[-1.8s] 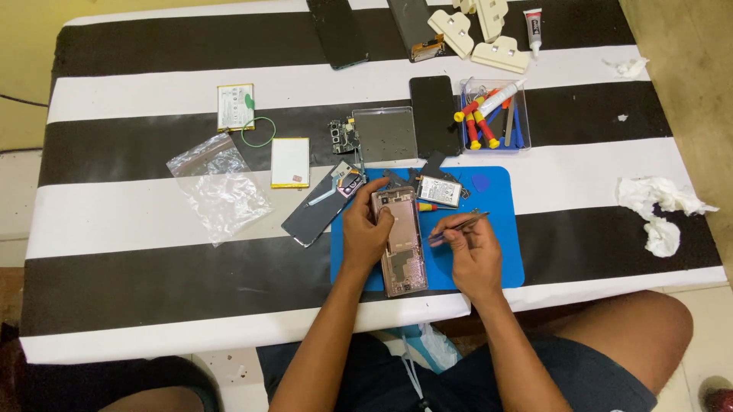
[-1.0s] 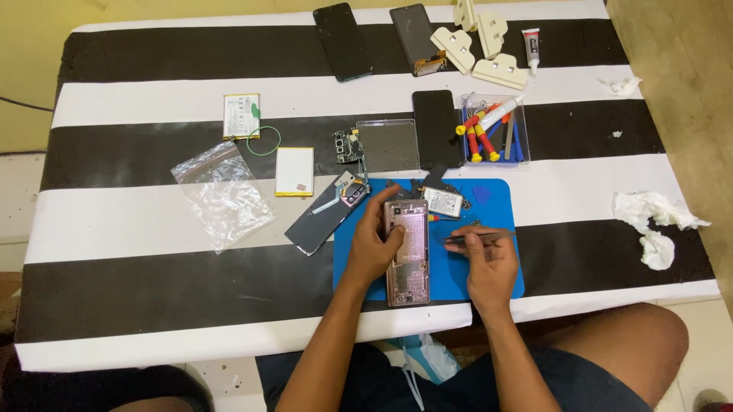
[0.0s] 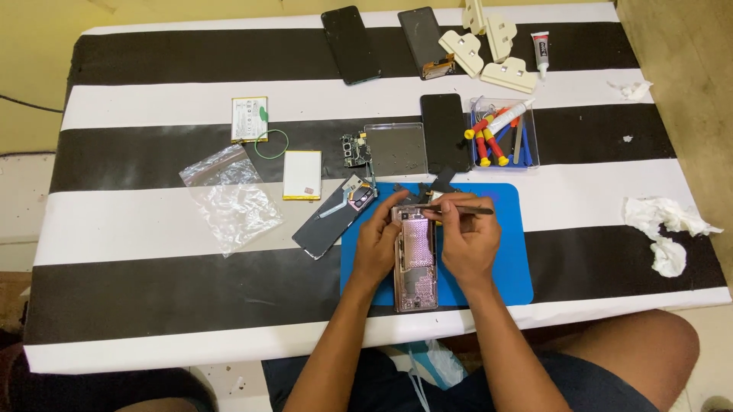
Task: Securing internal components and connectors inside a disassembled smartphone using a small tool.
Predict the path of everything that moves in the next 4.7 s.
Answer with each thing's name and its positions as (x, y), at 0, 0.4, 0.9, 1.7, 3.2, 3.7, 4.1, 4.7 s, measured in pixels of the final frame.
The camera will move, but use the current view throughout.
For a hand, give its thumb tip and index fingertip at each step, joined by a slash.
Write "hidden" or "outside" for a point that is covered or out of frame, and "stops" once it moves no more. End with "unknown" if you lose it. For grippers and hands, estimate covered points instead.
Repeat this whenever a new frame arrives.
metal tweezers: (456, 208) (448, 210) (442, 208) (439, 222) (501, 253) (489, 253) (486, 252) (484, 259)
left hand: (399, 224)/(409, 190) (394, 220)/(408, 192) (394, 218)/(404, 194) (393, 219)/(403, 193) (385, 210)/(395, 190) (393, 212)/(406, 197) (390, 211)/(403, 196) (398, 216)/(404, 199)
right hand: (451, 201)/(448, 208) (442, 201)/(442, 210) (439, 198)/(437, 207) (423, 211)/(426, 217) (496, 247)/(499, 250) (483, 249)/(483, 251) stops

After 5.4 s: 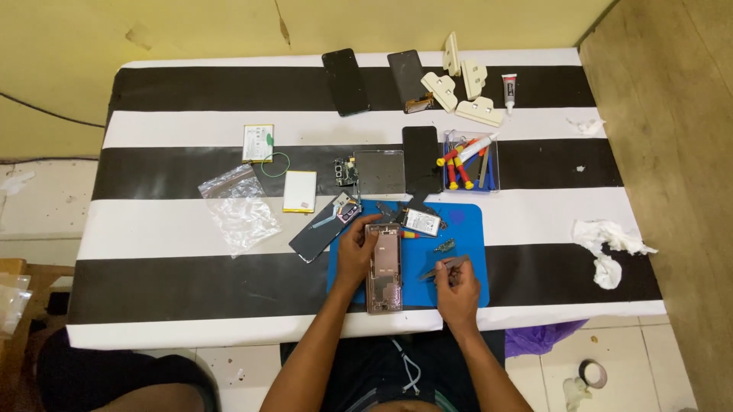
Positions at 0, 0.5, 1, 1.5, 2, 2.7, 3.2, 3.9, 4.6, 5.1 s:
rose-gold smartphone with open back: (385, 268) (383, 267) (384, 266) (398, 253) (395, 282) (363, 271) (384, 278) stops
metal tweezers: (443, 268) (440, 263) (433, 259) (436, 257) (448, 255) (405, 258) (477, 249) (462, 245) (433, 255) (434, 245)
small black screwdriver: hidden hidden hidden hidden (413, 266) (401, 273) (464, 255) (453, 254) (438, 246) (441, 249)
left hand: (375, 233)/(381, 215) (375, 230)/(381, 215) (366, 228)/(381, 212) (392, 245)/(391, 212) (391, 316)/(401, 316) (352, 302)/(361, 302) (388, 318)/(389, 320) (374, 320)/(390, 312) (368, 257)/(370, 239) (362, 257)/(365, 245)
right hand: (442, 262)/(443, 267) (438, 258)/(440, 263) (428, 255)/(434, 263) (430, 256)/(435, 262) (440, 256)/(441, 252) (396, 280)/(394, 268) (461, 259)/(466, 248) (451, 264)/(450, 244) (435, 262)/(443, 242) (423, 263)/(417, 250)

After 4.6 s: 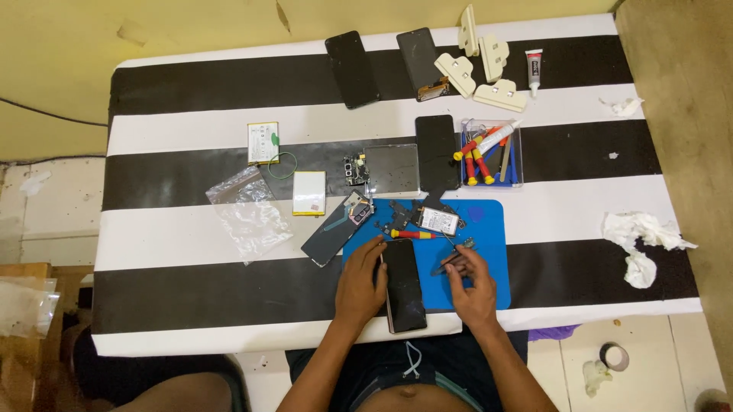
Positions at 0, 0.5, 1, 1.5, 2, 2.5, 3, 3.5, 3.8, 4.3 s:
rose-gold smartphone with open back: (404, 285) (403, 286) (403, 286) (405, 286) (404, 284) (405, 282) (412, 280) (417, 281) (401, 282) (391, 263)
metal tweezers: (451, 259) (452, 249) (448, 253) (457, 271) (457, 279) (483, 259) (493, 226) (489, 232) (487, 235) (484, 241)
blue plastic opening pick: (475, 214) (475, 214) (475, 214) (475, 214) (475, 214) (475, 214) (475, 214) (478, 212) (478, 212) (432, 263)
left hand: (383, 264)/(385, 245) (377, 262)/(380, 250) (379, 261)/(377, 249) (402, 261)/(390, 239) (420, 275)/(373, 245) (422, 281)/(372, 239) (423, 278)/(386, 246) (427, 286)/(403, 250) (416, 287)/(396, 249) (363, 233)/(383, 211)
right hand: (453, 265)/(461, 244) (440, 268)/(435, 255) (434, 272)/(428, 253) (463, 266)/(456, 275) (439, 273)/(439, 272) (466, 257)/(463, 257) (477, 236)/(494, 244) (474, 222)/(478, 206) (471, 217)/(473, 212) (434, 260)/(432, 242)

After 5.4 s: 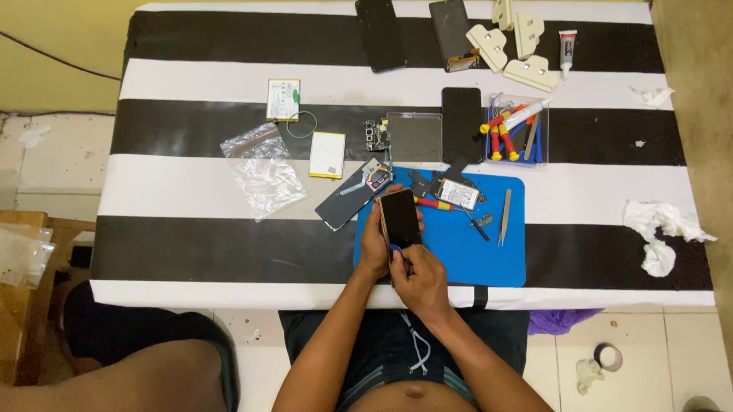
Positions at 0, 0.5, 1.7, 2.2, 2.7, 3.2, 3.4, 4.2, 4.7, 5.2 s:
blue plastic opening pick: (395, 250) (395, 263) (387, 233) (385, 212) (395, 261) (398, 268) (399, 269) (403, 284) (391, 251) (380, 202)
left hand: (375, 203)/(403, 186) (373, 204)/(399, 186) (372, 206)/(395, 185) (374, 201)/(390, 185) (372, 207)/(394, 186) (371, 208)/(393, 187) (372, 207)/(394, 187) (371, 209)/(394, 188) (369, 208)/(391, 186) (377, 206)/(384, 196)
right hand: (397, 251)/(401, 265) (397, 267)/(403, 282) (389, 231)/(390, 247) (386, 212)/(389, 226) (398, 262)/(403, 280) (403, 269)/(404, 287) (404, 270)/(405, 287) (407, 287)/(408, 302) (393, 251)/(395, 269) (379, 205)/(385, 215)

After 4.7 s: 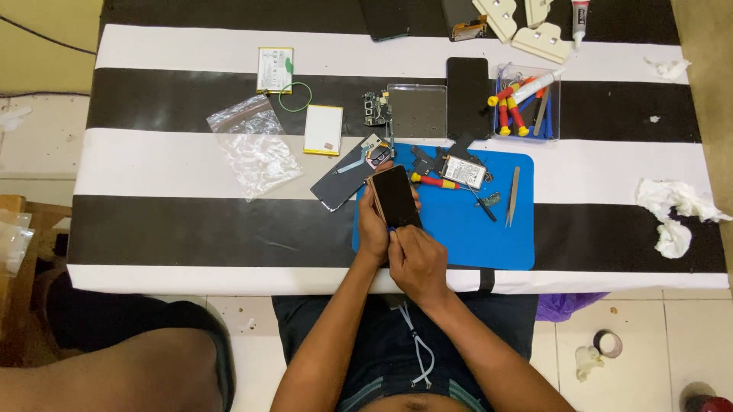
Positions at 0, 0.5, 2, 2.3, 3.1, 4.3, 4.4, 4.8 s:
blue plastic opening pick: (392, 230) (380, 177) (397, 251) (394, 235) (397, 249) (399, 259) (398, 255) (390, 233)
left hand: (368, 186)/(391, 162) (376, 185)/(383, 176) (367, 187)/(389, 164) (368, 187)/(392, 164) (365, 187)/(387, 165) (363, 185)/(387, 163) (361, 185)/(391, 166) (358, 185)/(390, 169)
right hand: (394, 230)/(396, 250) (380, 180)/(386, 191) (399, 255)/(407, 277) (395, 239)/(402, 260) (397, 253)/(406, 273) (402, 263)/(409, 283) (401, 257)/(406, 277) (386, 220)/(388, 242)

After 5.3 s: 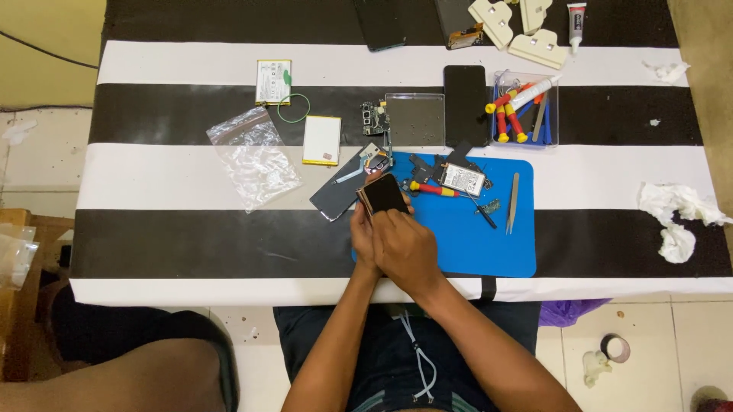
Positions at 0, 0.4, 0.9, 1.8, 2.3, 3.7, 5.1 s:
blue plastic opening pick: (377, 215) (367, 191) (374, 209) (400, 273) (402, 278) (408, 280) (381, 189)
left hand: (361, 196)/(389, 180) (365, 200)/(388, 191) (368, 194)/(392, 184) (358, 199)/(378, 173) (359, 199)/(381, 173) (362, 194)/(384, 174) (374, 188)/(396, 178)
right hand: (377, 217)/(381, 239) (373, 197)/(379, 214) (377, 212)/(381, 228) (407, 277)/(411, 298) (408, 281)/(414, 302) (411, 288)/(418, 299) (383, 190)/(388, 205)

